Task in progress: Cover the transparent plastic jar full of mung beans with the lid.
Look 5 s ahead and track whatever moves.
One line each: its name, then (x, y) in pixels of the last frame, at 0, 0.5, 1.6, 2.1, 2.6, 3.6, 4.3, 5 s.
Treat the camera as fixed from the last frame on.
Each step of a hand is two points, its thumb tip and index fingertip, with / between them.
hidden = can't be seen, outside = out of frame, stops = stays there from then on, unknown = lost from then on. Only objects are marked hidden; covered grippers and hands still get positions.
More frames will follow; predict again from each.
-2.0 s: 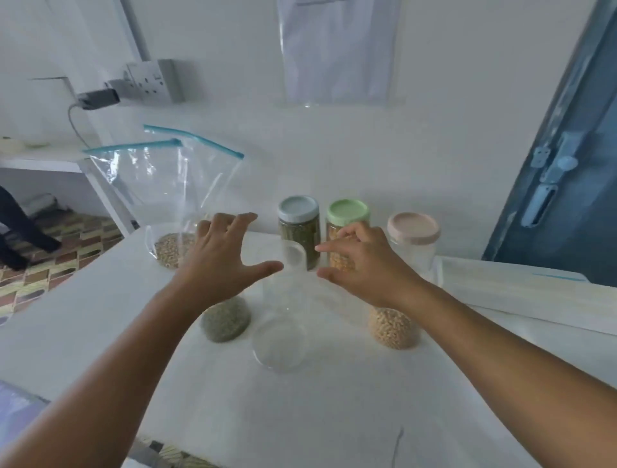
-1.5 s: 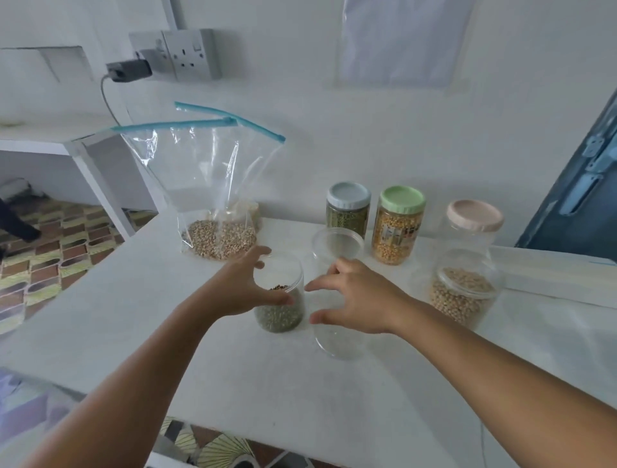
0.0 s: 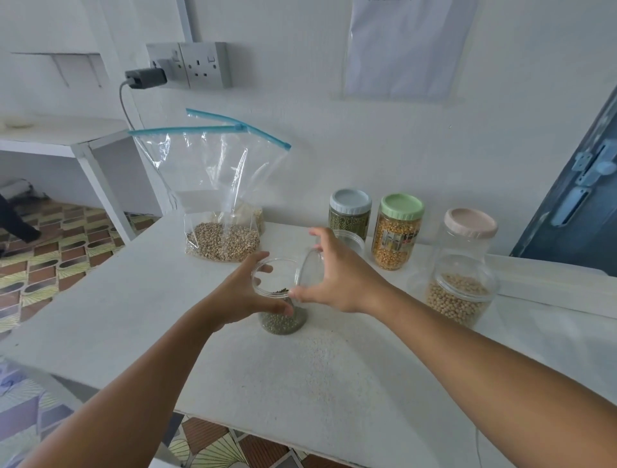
clear plastic jar of mung beans: (281, 301) (283, 301) (284, 302) (284, 302) (284, 303) (286, 306) (370, 318) (391, 288)
clear round plastic lid: (310, 272) (278, 271) (278, 275) (278, 273) (279, 275) (282, 276) (373, 288) (396, 261)
empty clear plastic jar: (345, 254) (345, 254) (345, 254) (345, 254) (345, 254) (345, 254) (345, 254) (339, 267)
left hand: (291, 311)/(270, 253) (290, 314)/(273, 256) (291, 309)/(276, 258) (292, 310)/(277, 259) (290, 313)/(278, 260) (295, 319)/(279, 263) (381, 335)/(366, 273) (353, 263)/(347, 241)
right hand: (288, 296)/(308, 229) (254, 292)/(271, 238) (269, 296)/(277, 241) (261, 295)/(290, 238) (263, 295)/(285, 235) (262, 295)/(294, 254) (357, 310)/(380, 276) (382, 274)/(401, 253)

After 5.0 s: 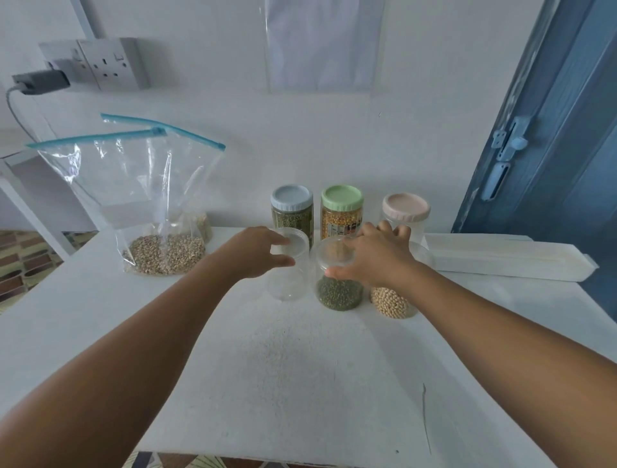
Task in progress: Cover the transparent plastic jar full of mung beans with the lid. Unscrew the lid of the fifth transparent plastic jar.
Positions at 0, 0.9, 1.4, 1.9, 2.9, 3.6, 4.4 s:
empty clear plastic jar: (286, 266) (260, 280) (258, 280) (252, 276) (247, 277) (248, 278) (250, 282)
clear round plastic lid: (285, 243) (260, 258) (255, 258) (251, 256) (248, 256) (251, 257) (252, 261)
left hand: (296, 261)/(290, 239) (269, 286)/(252, 236) (268, 293)/(242, 240) (263, 294)/(251, 241) (263, 295)/(257, 243) (266, 295)/(257, 244) (258, 301)/(252, 241)
right hand: (324, 269)/(345, 244) (259, 253)/(277, 226) (242, 272)/(273, 235) (230, 269)/(267, 240) (220, 269)/(268, 252) (223, 271)/(270, 249) (230, 276)/(261, 241)

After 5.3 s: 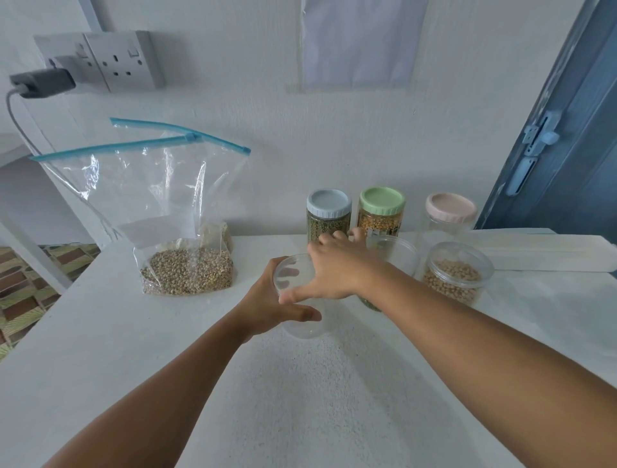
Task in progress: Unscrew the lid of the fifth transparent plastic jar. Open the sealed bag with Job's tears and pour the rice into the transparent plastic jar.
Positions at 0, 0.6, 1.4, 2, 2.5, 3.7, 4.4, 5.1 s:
empty clear plastic jar: (303, 299) (303, 300) (289, 297) (258, 297) (270, 303) (264, 304) stops
clear round plastic lid: (301, 276) (301, 277) (315, 254) (328, 331) (331, 322) (323, 321) stops
zip bag of Job's tears: (156, 219) (156, 219) (156, 219) (156, 219) (156, 219) (169, 224) (173, 227) (177, 235)
left hand: (320, 316)/(297, 260) (320, 316)/(298, 259) (307, 312)/(283, 259) (273, 314)/(249, 262) (283, 321)/(261, 267) (184, 140)/(182, 124) (179, 162)/(180, 154) (165, 172)/(165, 164)
right hand: (281, 296)/(312, 253) (286, 298)/(297, 245) (303, 293)/(317, 223) (323, 360)/(341, 299) (326, 354)/(348, 304) (204, 147)/(205, 136) (195, 164)/(195, 149) (201, 173)/(203, 170)

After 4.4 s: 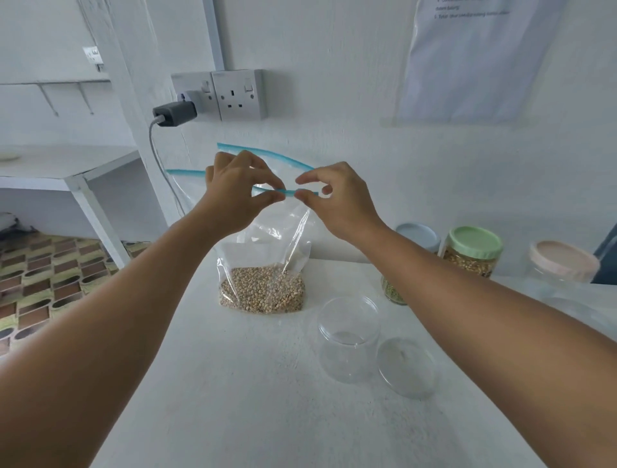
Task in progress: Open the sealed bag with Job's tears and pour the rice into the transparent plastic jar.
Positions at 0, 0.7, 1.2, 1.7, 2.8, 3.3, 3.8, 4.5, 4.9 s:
zip bag of Job's tears: (258, 247) (259, 255) (267, 257) (262, 257) (260, 243) (278, 260) (253, 257) (249, 270) (258, 267)
left hand: (282, 190)/(282, 182) (268, 198)/(268, 190) (227, 189)/(225, 182) (229, 192)/(229, 179) (247, 284)/(246, 284) (239, 293)/(240, 284) (228, 230)/(224, 228) (243, 226)/(224, 215) (243, 231)/(256, 236)
right hand: (297, 193)/(298, 179) (301, 201)/(301, 198) (331, 214)/(332, 213) (278, 221)/(263, 226) (272, 174)/(252, 180) (285, 194)/(259, 199) (270, 210)/(255, 198) (269, 229)/(275, 208) (306, 227)/(288, 228)

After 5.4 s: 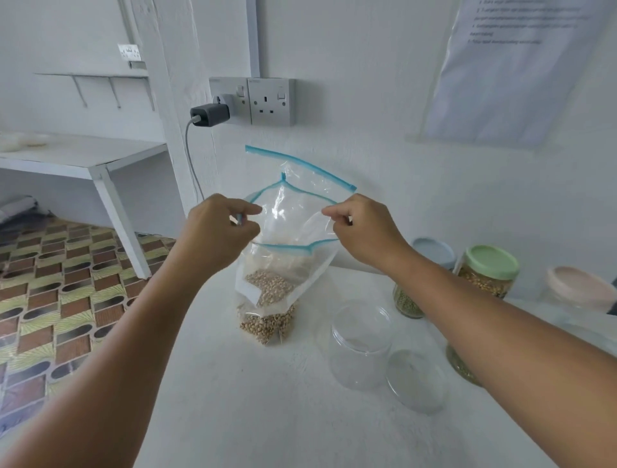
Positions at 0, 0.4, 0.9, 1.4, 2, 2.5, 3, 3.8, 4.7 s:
zip bag of Job's tears: (281, 264) (283, 270) (284, 277) (297, 274) (308, 276) (298, 266) (286, 257) (287, 266) (285, 267)
left hand: (248, 217)/(257, 205) (276, 226)/(288, 220) (264, 255)/(277, 246) (248, 280)/(250, 278) (252, 295)/(261, 283) (235, 284)/(238, 272) (213, 264)/(218, 253) (217, 261)/(218, 249) (208, 250)/(192, 238)
right hand: (342, 221)/(325, 211) (328, 219)/(312, 217) (294, 223)/(322, 233) (304, 217)/(299, 212) (340, 221)/(314, 223) (334, 207)/(305, 201) (334, 201)/(310, 194) (348, 215)/(323, 208) (350, 218)/(326, 211)

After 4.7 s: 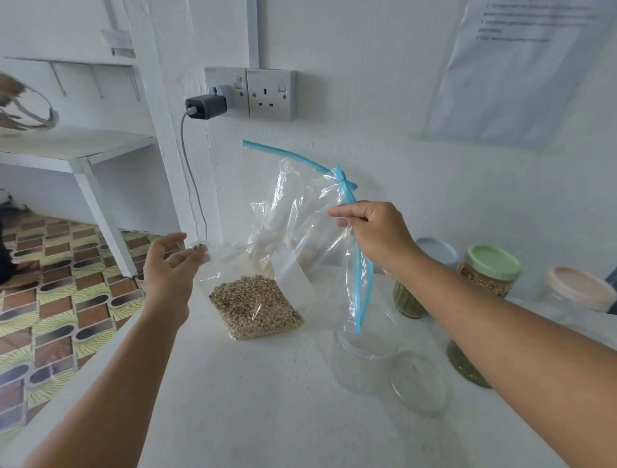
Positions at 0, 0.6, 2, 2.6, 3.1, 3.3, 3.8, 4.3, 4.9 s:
zip bag of Job's tears: (287, 268) (287, 269) (287, 274) (281, 265) (280, 269) (279, 277) (283, 245) (296, 240) (293, 232)
left hand: (205, 250)/(187, 237) (195, 241)/(187, 234) (235, 295)/(247, 290) (219, 280)/(231, 266) (218, 287)/(231, 275) (237, 295)/(240, 283) (230, 250)/(228, 232) (249, 235)/(231, 201) (241, 209)/(223, 176)
right hand: (355, 217)/(330, 210) (360, 221)/(336, 212) (350, 235)/(332, 226) (341, 212)/(318, 204) (338, 221)/(316, 213) (335, 232)/(313, 225) (366, 203)/(344, 194) (367, 225)/(370, 192) (377, 216)/(379, 187)

